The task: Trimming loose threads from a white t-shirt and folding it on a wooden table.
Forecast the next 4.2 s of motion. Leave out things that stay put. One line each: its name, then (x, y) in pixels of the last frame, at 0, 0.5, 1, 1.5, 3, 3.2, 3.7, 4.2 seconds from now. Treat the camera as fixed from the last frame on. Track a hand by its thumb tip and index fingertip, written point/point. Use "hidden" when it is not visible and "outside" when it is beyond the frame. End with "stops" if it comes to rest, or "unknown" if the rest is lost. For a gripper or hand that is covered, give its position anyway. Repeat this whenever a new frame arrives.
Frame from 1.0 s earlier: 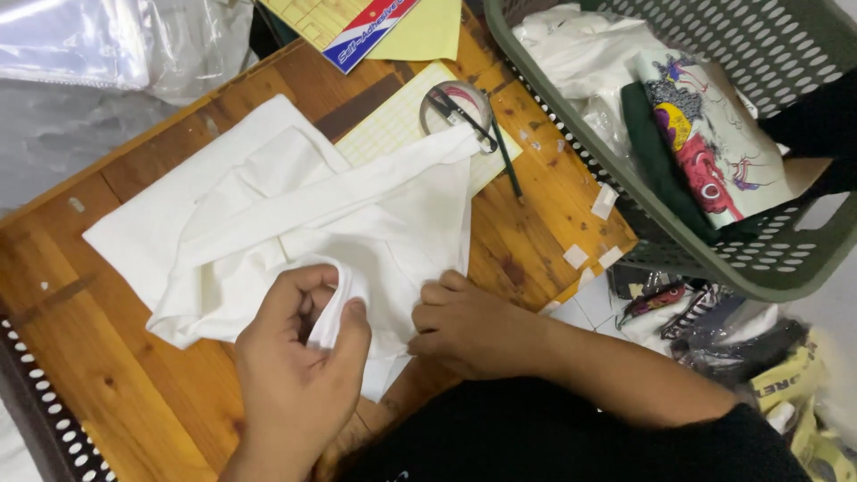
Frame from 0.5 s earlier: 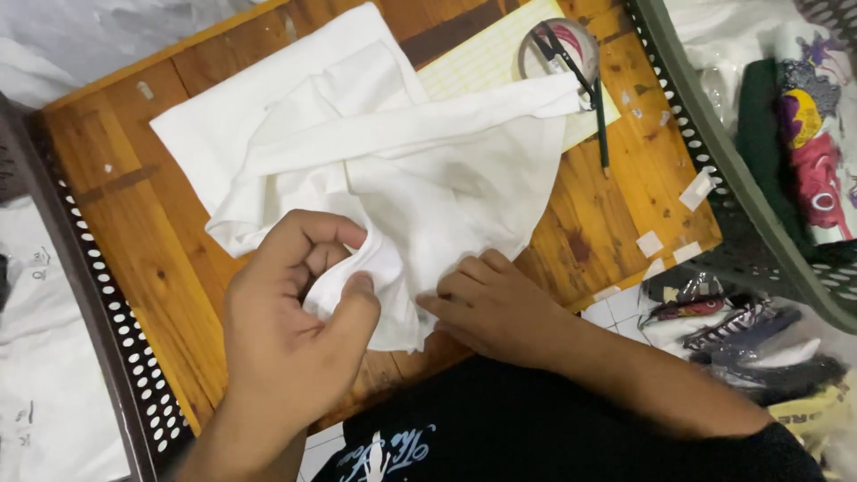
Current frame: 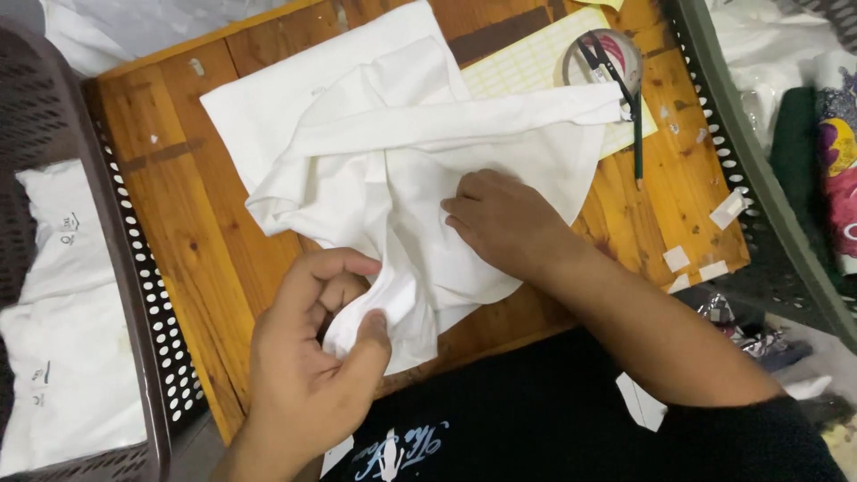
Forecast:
white long-sleeved t-shirt: (415, 194) (412, 202) (388, 229) (381, 228) (406, 216) (402, 208) (413, 212) (391, 214)
left hand: (376, 313)/(375, 278) (334, 321)/(355, 312) (267, 374)/(242, 391) (337, 347)/(304, 328) (352, 273)/(321, 249) (373, 304)/(346, 260) (354, 294)/(321, 253) (286, 202)/(209, 146)
right hand: (452, 219)/(448, 207) (664, 161)/(723, 154) (422, 325)/(419, 298) (395, 373)/(394, 335) (410, 219)/(428, 219) (390, 219)/(410, 220) (424, 170)/(429, 138) (436, 157)/(424, 118)

